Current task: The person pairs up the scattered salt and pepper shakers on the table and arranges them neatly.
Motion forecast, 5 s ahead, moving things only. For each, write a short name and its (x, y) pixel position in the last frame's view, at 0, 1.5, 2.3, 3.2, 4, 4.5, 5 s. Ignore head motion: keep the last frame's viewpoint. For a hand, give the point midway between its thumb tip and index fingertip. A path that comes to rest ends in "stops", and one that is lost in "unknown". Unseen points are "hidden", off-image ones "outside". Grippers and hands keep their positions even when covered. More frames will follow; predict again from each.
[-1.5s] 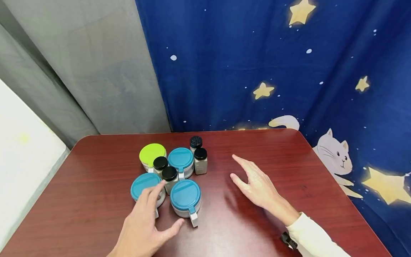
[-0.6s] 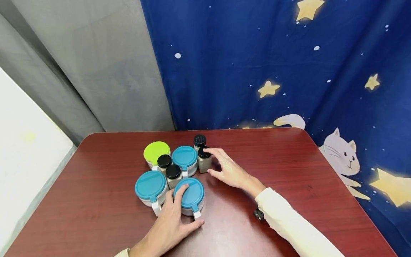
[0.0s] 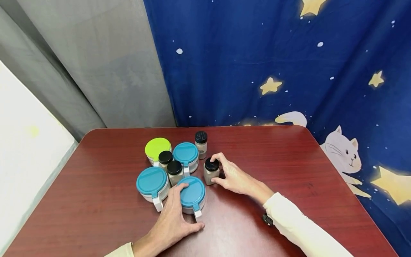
blue-lidded seasoning pot: (192, 195) (212, 191) (239, 187) (265, 172) (276, 154) (281, 152) (281, 151)
square black-capped shaker: (211, 171) (234, 183) (260, 180) (283, 166) (293, 152) (298, 150) (299, 149)
left hand: (192, 204) (211, 197) (237, 195) (262, 177) (274, 159) (279, 155) (276, 152)
right hand: (208, 170) (229, 183) (256, 180) (279, 165) (291, 150) (296, 147) (298, 145)

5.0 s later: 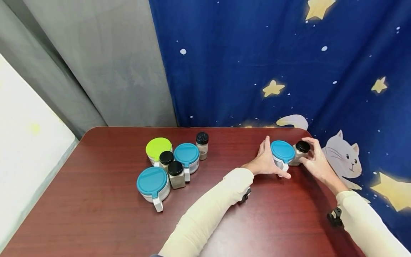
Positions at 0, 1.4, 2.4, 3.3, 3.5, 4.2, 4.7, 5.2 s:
left hand: (277, 154) (263, 150) (258, 161) (247, 171) (243, 173) (220, 179) (203, 188) (174, 184)
right hand: (299, 148) (282, 149) (268, 159) (257, 165) (253, 166) (234, 175) (217, 175) (199, 174)

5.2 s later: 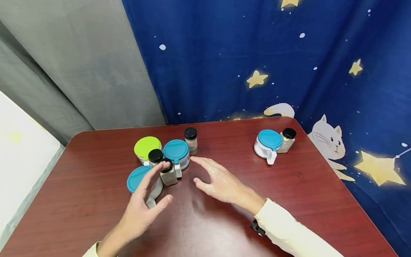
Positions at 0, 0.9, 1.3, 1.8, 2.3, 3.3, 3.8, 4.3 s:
blue-lidded seasoning pot: (143, 182) (143, 182) (145, 183) (145, 188) (146, 190) (153, 192) (159, 195) (164, 196)
square black-capped shaker: (169, 174) (169, 174) (167, 173) (168, 181) (170, 183) (177, 186) (185, 187) (190, 188)
left hand: (163, 180) (134, 181) (138, 185) (143, 191) (145, 194) (151, 197) (159, 200) (164, 201)
right hand: (188, 169) (165, 167) (163, 171) (164, 178) (165, 184) (170, 185) (177, 187) (182, 188)

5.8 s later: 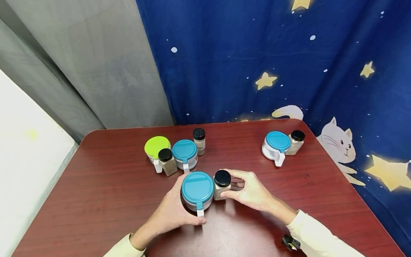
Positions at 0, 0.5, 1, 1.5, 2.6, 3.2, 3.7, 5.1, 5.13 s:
blue-lidded seasoning pot: (198, 191) (205, 190) (212, 187) (221, 186) (235, 184) (243, 182) (251, 182) (270, 176) (270, 176)
square black-capped shaker: (222, 185) (229, 185) (236, 183) (244, 182) (258, 180) (267, 178) (274, 178) (293, 174) (293, 174)
left hand: (196, 195) (203, 194) (210, 192) (219, 190) (233, 188) (242, 188) (249, 186) (269, 182) (269, 182)
right hand: (216, 184) (223, 184) (230, 183) (239, 181) (253, 179) (261, 177) (269, 176) (288, 173) (289, 174)

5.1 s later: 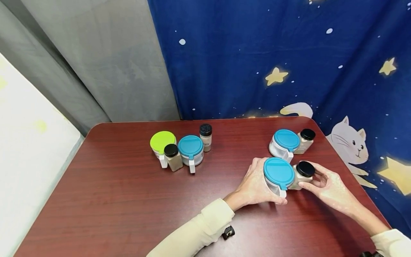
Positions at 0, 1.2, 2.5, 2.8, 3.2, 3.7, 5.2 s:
blue-lidded seasoning pot: (279, 176) (295, 175) (302, 175) (303, 175) (301, 175) stops
square black-capped shaker: (302, 175) (317, 176) (325, 174) stops
left hand: (277, 181) (291, 179) (297, 178) (298, 177) (291, 178) (283, 181) (221, 171)
right hand: (298, 174) (310, 174) (317, 173) (318, 173) (325, 170) (337, 167) (304, 171)

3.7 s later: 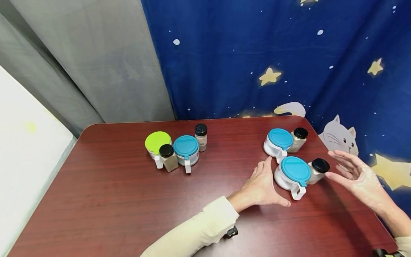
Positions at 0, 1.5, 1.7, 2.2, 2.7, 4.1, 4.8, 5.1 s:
blue-lidded seasoning pot: (186, 149) (186, 149) (186, 149) (186, 149) (186, 149) (192, 157) (192, 161) (192, 162)
round shaker with perforated black cap: (201, 136) (201, 136) (201, 136) (201, 136) (201, 136) (203, 140) (207, 145) (208, 148)
left hand: (278, 179) (216, 171) (203, 169) (183, 166) (180, 164) (185, 169) (184, 172) (187, 171)
right hand: (329, 164) (297, 168) (284, 168) (250, 162) (230, 158) (202, 142) (201, 149) (202, 149)

